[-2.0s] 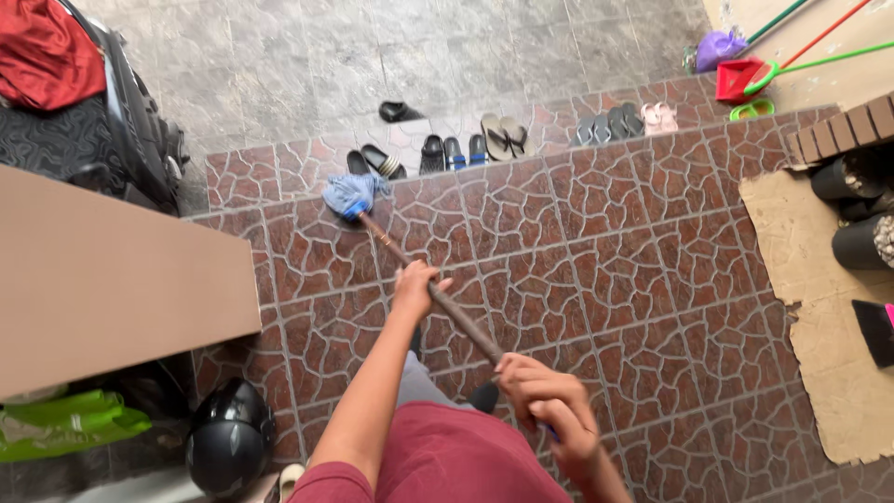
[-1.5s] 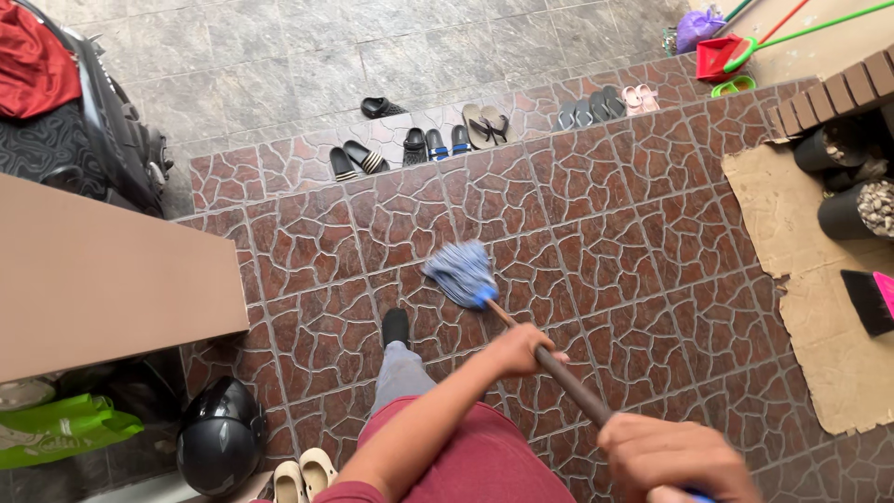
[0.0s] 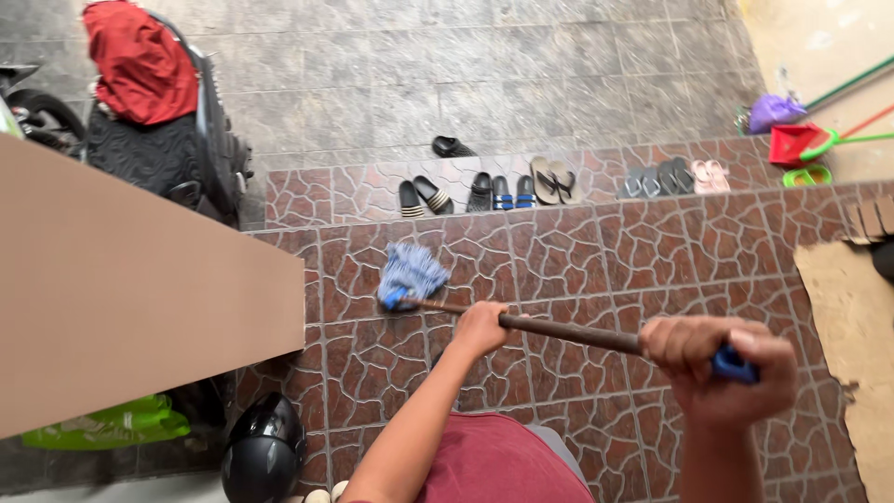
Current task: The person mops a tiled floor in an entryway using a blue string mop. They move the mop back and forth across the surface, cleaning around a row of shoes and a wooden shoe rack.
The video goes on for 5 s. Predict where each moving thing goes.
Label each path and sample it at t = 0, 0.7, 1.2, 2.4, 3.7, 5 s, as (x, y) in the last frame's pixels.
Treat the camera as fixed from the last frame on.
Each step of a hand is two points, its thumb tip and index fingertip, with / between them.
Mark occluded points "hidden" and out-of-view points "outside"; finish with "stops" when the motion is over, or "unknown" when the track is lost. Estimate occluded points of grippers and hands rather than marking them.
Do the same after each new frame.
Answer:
blue string mop with brown handle: (514, 321) (487, 341) (503, 284) (679, 417) (494, 327) (450, 274)
left hand: (523, 319)/(503, 325) (497, 335)/(498, 329) (511, 271)/(513, 267) (675, 412)/(648, 414) (493, 323)/(481, 329) (461, 257)/(452, 267)
right hand: (752, 342)/(713, 382) (653, 282)/(644, 309) (601, 332)/(575, 338) outside (646, 255)/(614, 285) (527, 300)/(525, 326)

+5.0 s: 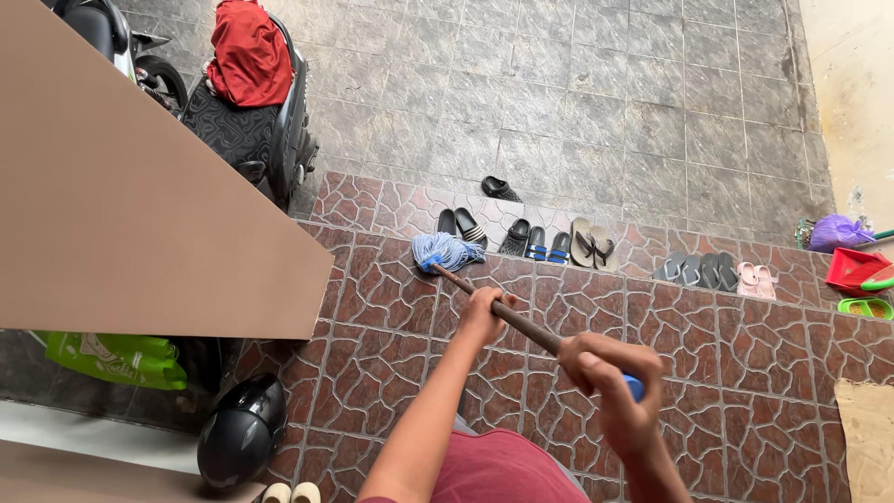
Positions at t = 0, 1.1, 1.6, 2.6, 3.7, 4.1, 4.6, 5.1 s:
blue string mop with brown handle: (504, 312) (446, 375) (391, 341) (642, 457) (475, 325) (534, 327) (721, 387) (758, 426)
left hand: (512, 297)/(501, 304) (452, 361)/(459, 355) (395, 308)/(402, 299) (640, 447)/(644, 442) (467, 310)/(459, 307) (517, 315)/(514, 311) (695, 370)/(682, 370) (742, 416)/(712, 407)
right hand: (592, 357)/(582, 383) (540, 279)/(550, 323) (425, 388)/(439, 402) outside (572, 402)/(565, 412) (687, 405)/(674, 423) outside outside

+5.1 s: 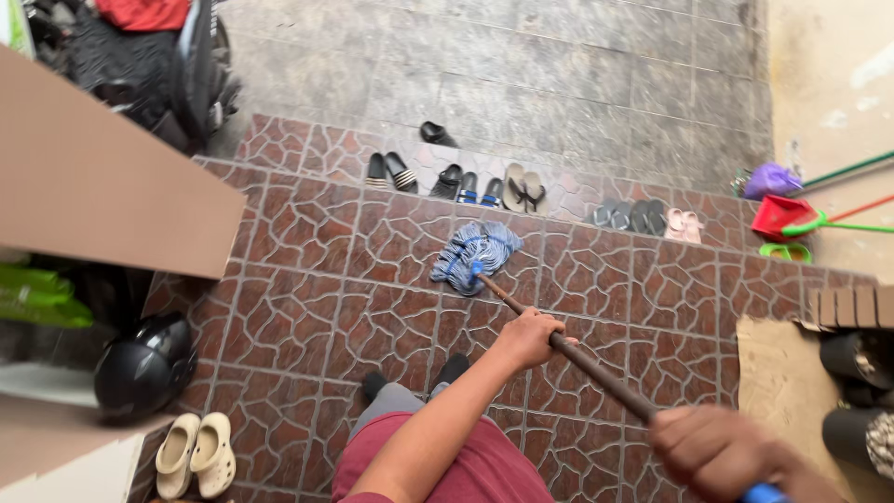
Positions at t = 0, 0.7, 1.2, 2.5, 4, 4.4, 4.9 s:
blue string mop with brown handle: (563, 345) (339, 368) (284, 380) (524, 454) (438, 404) (543, 468) (459, 440)
left hand: (576, 347)/(556, 341) (361, 344)/(352, 348) (313, 363)/(302, 347) (540, 412)/(525, 418) (457, 360)/(444, 371) (565, 434)/(550, 434) (486, 396)/(472, 402)
right hand: (770, 495)/(744, 483) (438, 423)/(450, 434) (368, 442)/(372, 458) outside outside outside outside

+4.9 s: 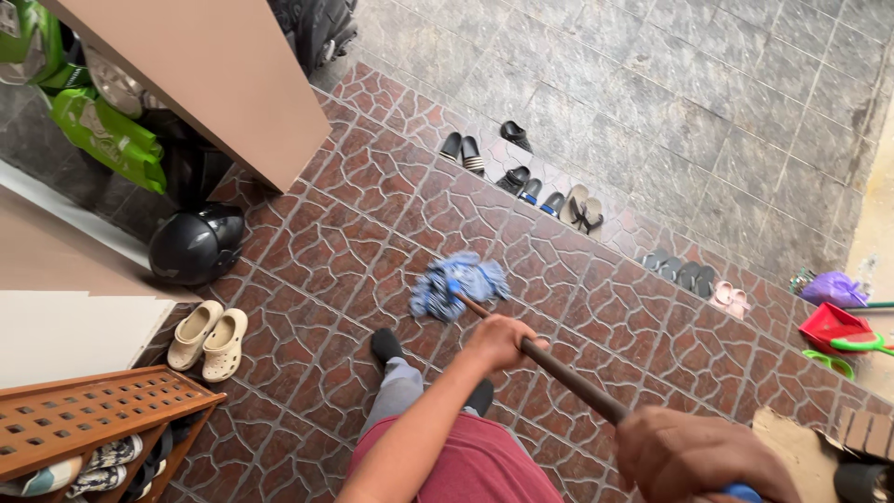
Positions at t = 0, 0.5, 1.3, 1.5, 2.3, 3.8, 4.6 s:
blue string mop with brown handle: (534, 351) (409, 247) (482, 291) (534, 334) (439, 354) (559, 391) (362, 277)
left hand: (546, 345)/(529, 350) (420, 265)/(404, 233) (487, 282)/(475, 274) (543, 308)/(519, 327) (452, 315)/(444, 334) (572, 374)/(556, 383) (395, 272)/(380, 255)
right hand: (697, 488)/outside (470, 312)/(473, 328) (597, 352)/(616, 375) (727, 397)/(728, 439) (562, 497)/(582, 470) (693, 497)/(718, 495) (396, 388)/(415, 388)

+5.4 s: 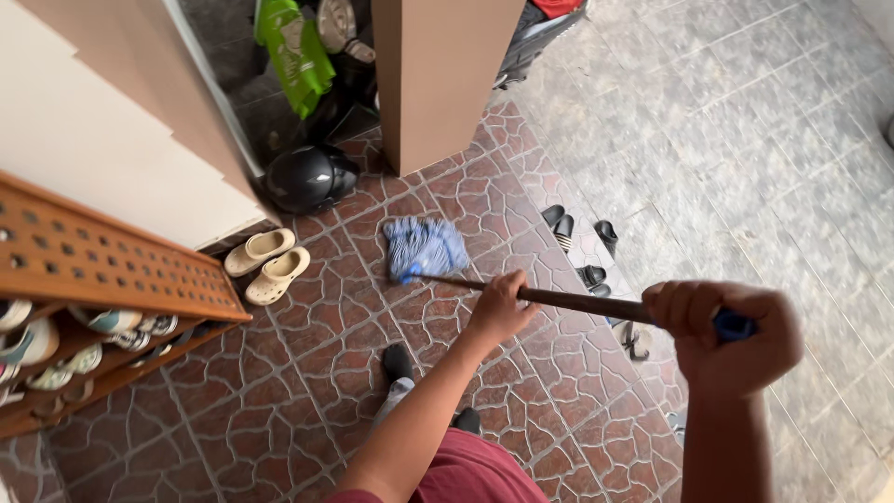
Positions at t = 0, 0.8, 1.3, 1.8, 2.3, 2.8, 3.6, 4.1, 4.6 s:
blue string mop with brown handle: (531, 295) (525, 347) (458, 296) (514, 349) (570, 457) (497, 375) (507, 352) (592, 467) (523, 386)
left hand: (541, 304)/(521, 292) (527, 322)/(529, 312) (470, 285)/(461, 271) (527, 336)/(498, 343) (572, 437)/(555, 445) (509, 353)/(487, 363) (507, 343)/(494, 333) (593, 453)/(573, 459) (523, 366)/(506, 370)
right hand: (746, 298)/(725, 346) (686, 383)/(683, 420) (504, 392)/(517, 401) (644, 446)/(661, 484) outside outside (618, 491)/outside outside outside

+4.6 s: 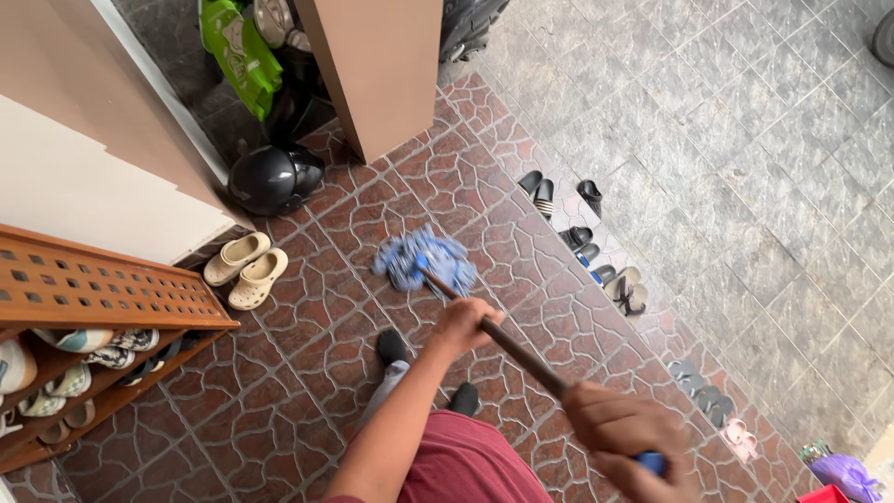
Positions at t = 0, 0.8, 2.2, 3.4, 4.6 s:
blue string mop with brown handle: (492, 330) (479, 294) (442, 271) (472, 383) (461, 368)
left hand: (502, 317)/(486, 324) (486, 296)/(479, 279) (450, 273)/(442, 257) (478, 375)/(471, 379) (480, 331)/(461, 338)
right hand: (601, 463)/(597, 452) (570, 406)/(572, 417) (486, 372)/(499, 376) (567, 270)/(558, 297) (494, 485)/(505, 489)

